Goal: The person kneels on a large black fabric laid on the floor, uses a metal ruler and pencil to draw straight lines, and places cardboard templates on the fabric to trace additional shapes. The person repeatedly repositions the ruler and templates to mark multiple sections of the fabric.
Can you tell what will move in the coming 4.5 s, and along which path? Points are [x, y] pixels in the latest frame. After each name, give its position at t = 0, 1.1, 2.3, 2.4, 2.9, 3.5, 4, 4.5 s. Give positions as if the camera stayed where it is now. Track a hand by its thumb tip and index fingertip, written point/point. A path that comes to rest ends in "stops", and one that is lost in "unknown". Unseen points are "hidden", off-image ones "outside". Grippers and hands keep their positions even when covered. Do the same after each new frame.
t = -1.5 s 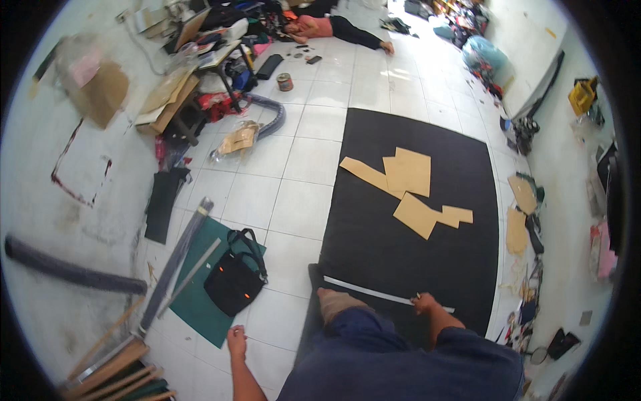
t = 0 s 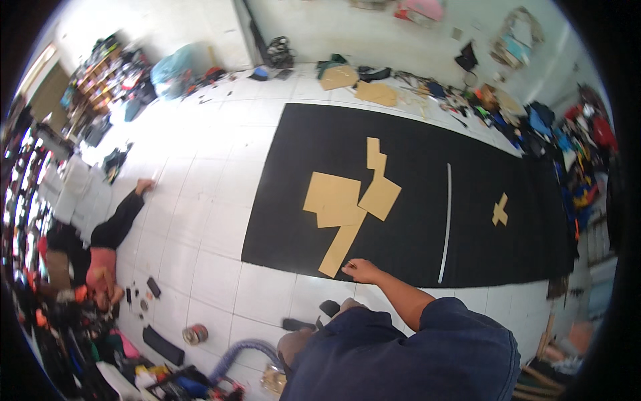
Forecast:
yellow pencil: hidden hidden hidden [301, 297] [342, 314] [346, 294] [349, 281] [349, 282]
large black fabric sheet: [416, 206] [416, 206] [416, 206] [416, 206] [416, 206] [390, 239] [389, 221] [393, 222]
left hand: [283, 366]/[284, 367] [190, 316]/[189, 316] [186, 306]/[187, 308] [189, 304]/[190, 306] [225, 290]/[223, 290] [249, 265]/[244, 267] [244, 257]/[240, 257] [242, 263]/[236, 258]
right hand: [344, 271]/[350, 273] [299, 302]/[306, 308] [293, 290]/[299, 295] [294, 294]/[300, 299] [338, 315]/[342, 315] [353, 286]/[354, 284] stops

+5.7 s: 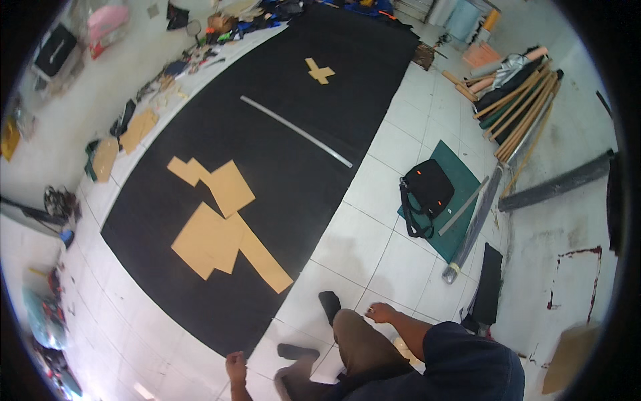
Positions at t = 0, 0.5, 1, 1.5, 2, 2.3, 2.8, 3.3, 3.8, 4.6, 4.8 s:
left hand: [242, 354]/[241, 356] [253, 342]/[251, 347] [356, 247]/[342, 250] [458, 32]/[465, 42] outside [430, 39]/[431, 45] [416, 123]/[413, 134] [425, 125]/[427, 133] [431, 119]/[432, 128] [422, 107]/[421, 116] [425, 114]/[426, 123]
right hand: [363, 316]/[369, 314] [421, 324]/[419, 326] [464, 229]/[461, 233] [484, 219]/[483, 225] [470, 144]/[468, 148] [441, 72]/[443, 75] [428, 87]/[428, 90] [418, 71]/[421, 73] [411, 62]/[411, 64] [415, 65]/[415, 66] [417, 68]/[417, 69]

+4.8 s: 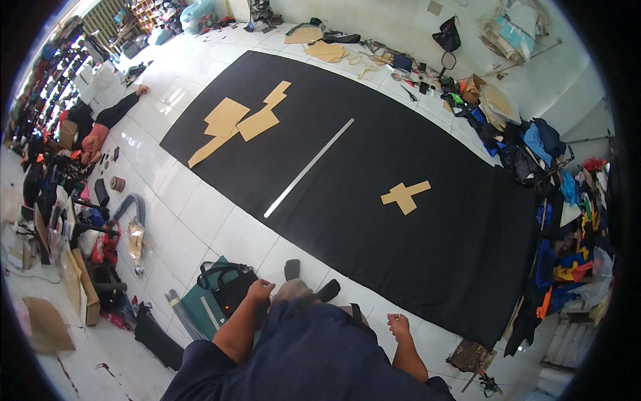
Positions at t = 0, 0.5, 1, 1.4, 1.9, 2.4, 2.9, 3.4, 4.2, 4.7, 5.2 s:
long narrow cardboard strip template: [406, 192] [406, 192] [406, 192] [406, 192] [406, 192] [406, 192] [396, 180] [378, 213] [332, 251] [327, 254] [328, 254]
yellow pencil: [396, 317] [379, 301] [381, 258] [380, 232] [380, 207] [385, 198] hidden hidden [361, 272] stops
left hand: [274, 284]/[268, 285] [276, 277]/[272, 278] [293, 309]/[288, 307] [291, 327]/[292, 327] [300, 245]/[295, 239] [291, 265]/[285, 255] [292, 251]/[290, 244] [293, 228]/[294, 217] [295, 231]/[298, 221] [298, 236]/[298, 221] [299, 236]/[298, 220]
right hand: [387, 314]/[389, 318] [370, 303]/[375, 304] [336, 326]/[338, 322] [319, 352]/[320, 350] [379, 211]/[383, 207] [387, 200]/[388, 200] [399, 190]/[401, 188] [394, 224]/[396, 220] [360, 271]/[362, 271] stops

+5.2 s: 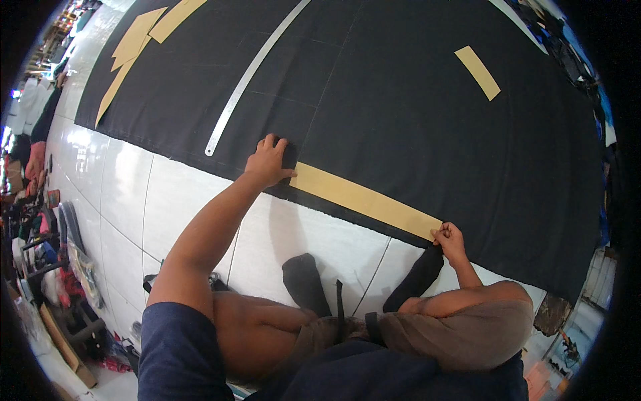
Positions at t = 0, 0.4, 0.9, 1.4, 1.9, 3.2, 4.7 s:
long narrow cardboard strip template: [368, 202] [367, 202] [371, 203] [368, 202] [366, 201] [367, 199] [382, 204]
yellow pencil: [437, 233] [435, 233] [434, 229] [431, 228] [435, 228] [392, 233] [445, 235]
left hand: [294, 176]/[285, 141] [293, 176]/[284, 141] [284, 174]/[278, 140] [283, 173]/[277, 141] [289, 175]/[280, 142] [287, 176]/[280, 141] [408, 248]/[422, 227]
right hand: [434, 232]/[438, 232] [433, 232]/[437, 232] [429, 228]/[433, 232] [429, 228]/[434, 232] [432, 229]/[438, 234] [394, 232]/[387, 219] [452, 227]/[444, 227]

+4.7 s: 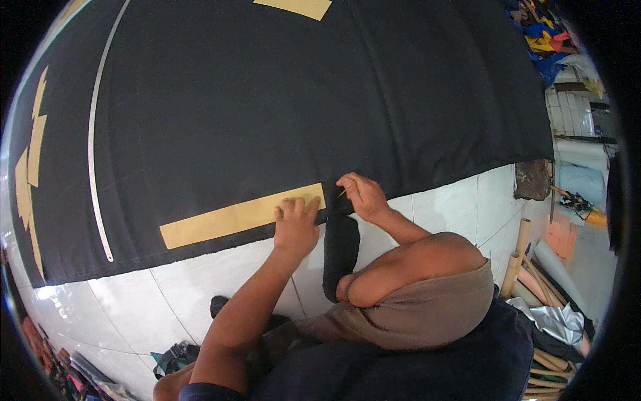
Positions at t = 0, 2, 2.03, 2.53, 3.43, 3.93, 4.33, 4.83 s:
long narrow cardboard strip template: [245, 215] [220, 168] [218, 158] [218, 91] [227, 203] [222, 219] stops
yellow pencil: [344, 191] [341, 126] [341, 116] [315, 35] [222, 125] [210, 229] [204, 226] [194, 231]
left hand: [313, 227]/[315, 198] [263, 199]/[248, 171] [259, 186]/[244, 160] [261, 116]/[246, 95] [133, 232]/[122, 215] [157, 212]/[137, 199] [173, 225]/[138, 198] [173, 227]/[140, 198]
right hand: [345, 181]/[339, 183] [336, 132]/[333, 124] [336, 123]/[332, 115] [310, 41]/[310, 29] [229, 136]/[220, 133] [211, 237]/[199, 230] [206, 240]/[196, 232] [198, 246]/[186, 236]

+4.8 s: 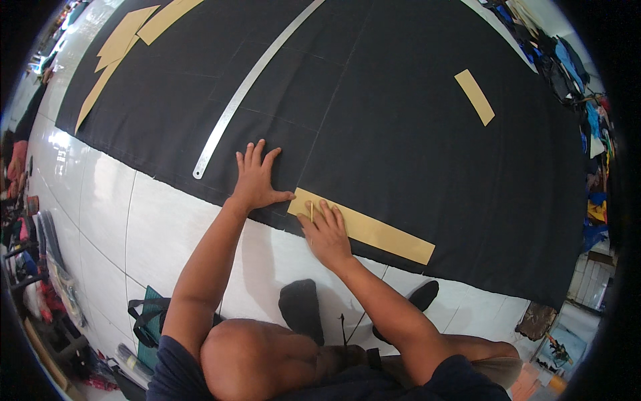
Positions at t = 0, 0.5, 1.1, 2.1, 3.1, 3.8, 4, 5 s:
long narrow cardboard strip template: [364, 228] [374, 207] [377, 201] [391, 170] [397, 128] [397, 129] [403, 118] [406, 110]
yellow pencil: [312, 216] [323, 198] [325, 195] [339, 162] [345, 125] [344, 131] [353, 119] [356, 112]
left hand: [290, 198]/[276, 149] [289, 198]/[276, 149] [283, 182]/[275, 151] [284, 181]/[273, 152] [304, 89]/[291, 79] [304, 89]/[285, 78] [305, 92]/[285, 81] [304, 96]/[285, 86]
right hand: [306, 230]/[302, 215] [317, 208]/[313, 192] [318, 201]/[315, 187] [331, 168]/[329, 154] [340, 130]/[336, 118] [338, 135]/[336, 124] [346, 122]/[344, 113] [349, 114]/[348, 106]

